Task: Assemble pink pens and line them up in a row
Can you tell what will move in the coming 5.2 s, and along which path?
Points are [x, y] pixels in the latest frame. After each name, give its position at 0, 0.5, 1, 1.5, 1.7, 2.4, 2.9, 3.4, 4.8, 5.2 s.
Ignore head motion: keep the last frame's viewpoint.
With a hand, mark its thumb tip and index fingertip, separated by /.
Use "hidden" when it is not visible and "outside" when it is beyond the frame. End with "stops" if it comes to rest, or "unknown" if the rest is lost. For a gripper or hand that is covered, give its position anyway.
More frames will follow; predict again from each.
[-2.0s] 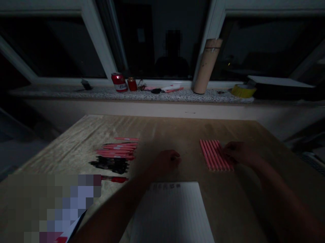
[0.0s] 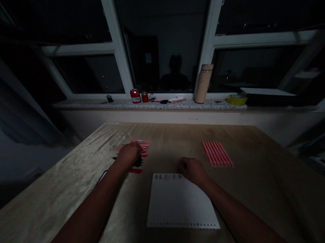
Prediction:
pink pen (main barrel): hidden [148, 144] [174, 151] [175, 156] [175, 156] [175, 157] [175, 157] [175, 157] [175, 157] [180, 150]
left hand: [141, 152]/[141, 154] [152, 139]/[154, 137] [176, 139]/[176, 140] [177, 146]/[177, 144] [176, 147]/[176, 145] [177, 146]/[177, 148] [177, 146]/[177, 149] [176, 146]/[177, 149] [176, 146]/[177, 148] [177, 146]/[177, 151]
right hand: [180, 165]/[181, 167] [183, 157]/[184, 162] [174, 150]/[174, 148] [175, 152]/[176, 144] [175, 153]/[177, 142] [175, 154]/[176, 145] [175, 154]/[176, 146] [175, 154]/[176, 143] [175, 153]/[176, 143] [181, 147]/[186, 140]

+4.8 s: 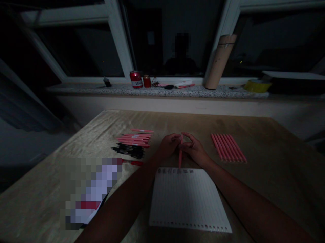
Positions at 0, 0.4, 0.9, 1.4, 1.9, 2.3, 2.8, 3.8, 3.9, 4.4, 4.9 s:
pink pen (main barrel): [181, 150] [186, 142] [188, 139] [184, 143] stops
left hand: [182, 138]/[183, 140] [183, 138]/[183, 143] [180, 141]/[179, 141] [178, 143]/[177, 144] [176, 139]/[173, 144] [176, 139]/[173, 145] stops
right hand: [181, 146]/[182, 135] [188, 139]/[193, 132] [191, 137]/[198, 136] [185, 145]/[183, 144] stops

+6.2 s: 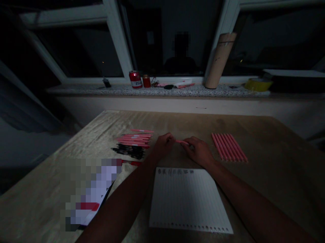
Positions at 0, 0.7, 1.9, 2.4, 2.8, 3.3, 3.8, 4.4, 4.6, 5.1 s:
pink pen (main barrel): [184, 142] [184, 142] [185, 142] [185, 142] [186, 142] [187, 142] [190, 141] stops
pink pen front barrel: hidden hidden hidden hidden hidden [173, 139] [168, 137] [165, 136] [167, 137] [170, 139]
left hand: [175, 138]/[172, 144] [175, 137]/[171, 145] [174, 140]/[173, 144] [174, 138]/[172, 145] [173, 138]/[171, 144] [172, 135]/[169, 144] [164, 132]/[162, 140] [166, 134]/[166, 142] [169, 138]/[167, 142] [173, 140]/[173, 136]
right hand: [184, 144]/[182, 143] [184, 144]/[183, 143] [184, 144]/[183, 143] [185, 144]/[183, 143] [184, 144]/[183, 143] [185, 144]/[184, 143] [188, 143]/[188, 144] stops

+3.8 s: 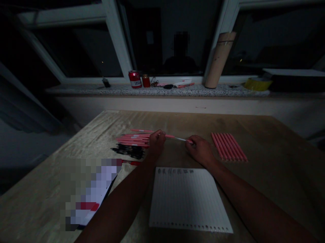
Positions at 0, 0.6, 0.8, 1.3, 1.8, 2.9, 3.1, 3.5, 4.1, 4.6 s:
pink pen (main barrel): [189, 141] [191, 140] [191, 141] [191, 141] [191, 141] [192, 137] [188, 141] [188, 143] [186, 147] [182, 149]
pink pen front barrel: [168, 136] [165, 136] [167, 137] [170, 138] hidden [169, 139] [169, 140] [168, 143] [169, 143] hidden
white pen refill: [180, 139] [182, 138] [181, 138] [182, 139] [183, 138] [186, 133] [180, 137] [176, 137] [175, 142] [174, 141]
left hand: [164, 132]/[162, 140] [166, 134]/[165, 142] [169, 138]/[167, 141] [173, 140]/[173, 136] [171, 136]/[172, 138] [171, 138]/[171, 132] [176, 137]/[176, 134] [168, 131]/[169, 136] [170, 130]/[169, 138] [176, 136]/[173, 137]
right hand: [188, 142]/[188, 144] [188, 141]/[189, 143] [188, 141]/[189, 143] [189, 141]/[189, 143] [190, 141]/[191, 144] [191, 138]/[189, 139] [187, 141]/[184, 141] [187, 144]/[183, 143] [182, 147]/[183, 150] [179, 150]/[181, 153]

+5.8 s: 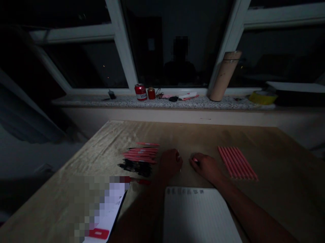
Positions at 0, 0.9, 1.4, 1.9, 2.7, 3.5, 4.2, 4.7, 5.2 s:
pink pen (main barrel): [196, 160] [191, 162] [192, 155] [190, 155] [191, 156] [190, 158] [190, 161] [194, 161] [194, 161]
white pen refill: [180, 166] [183, 182] [183, 169] [183, 166] stops
left hand: [179, 158]/[178, 158] [178, 158]/[178, 157] [176, 151]/[177, 152] [176, 149]/[176, 151] [180, 154]/[180, 152] [184, 157]/[183, 155] [181, 152]/[181, 152] [178, 149]/[179, 149] [175, 147]/[176, 149]
right hand: [193, 160]/[194, 163] [185, 159]/[187, 160] [190, 155]/[188, 153] [190, 157]/[189, 155] [194, 158]/[188, 153] [197, 155]/[195, 153] [193, 163]/[186, 161] [203, 151]/[199, 148] [203, 149]/[200, 148]

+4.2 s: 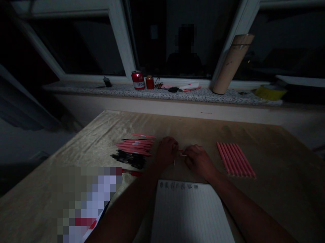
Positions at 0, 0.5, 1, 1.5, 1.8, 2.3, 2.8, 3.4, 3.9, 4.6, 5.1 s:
pink pen (main barrel): [185, 155] [189, 156] [189, 156] [189, 156] [189, 156] [189, 156] [189, 156] [189, 156] [189, 156] [190, 153] [191, 152]
left hand: [178, 146]/[178, 146] [174, 143]/[175, 143] [171, 141]/[172, 142] [174, 144]/[174, 144] [175, 146]/[176, 145] [180, 150]/[178, 149] [181, 149]/[181, 148] [184, 150]/[182, 150] [186, 152]/[184, 151] [179, 149]/[179, 149] [179, 149]/[179, 150]
right hand: [188, 158]/[182, 155] [200, 146]/[196, 143] [200, 144]/[197, 143] [199, 145]/[196, 144] [198, 146]/[195, 144] [193, 150]/[190, 150] [192, 150]/[188, 150] [190, 151]/[186, 150] [188, 151]/[185, 153] [188, 154]/[188, 154] [190, 153]/[187, 151]

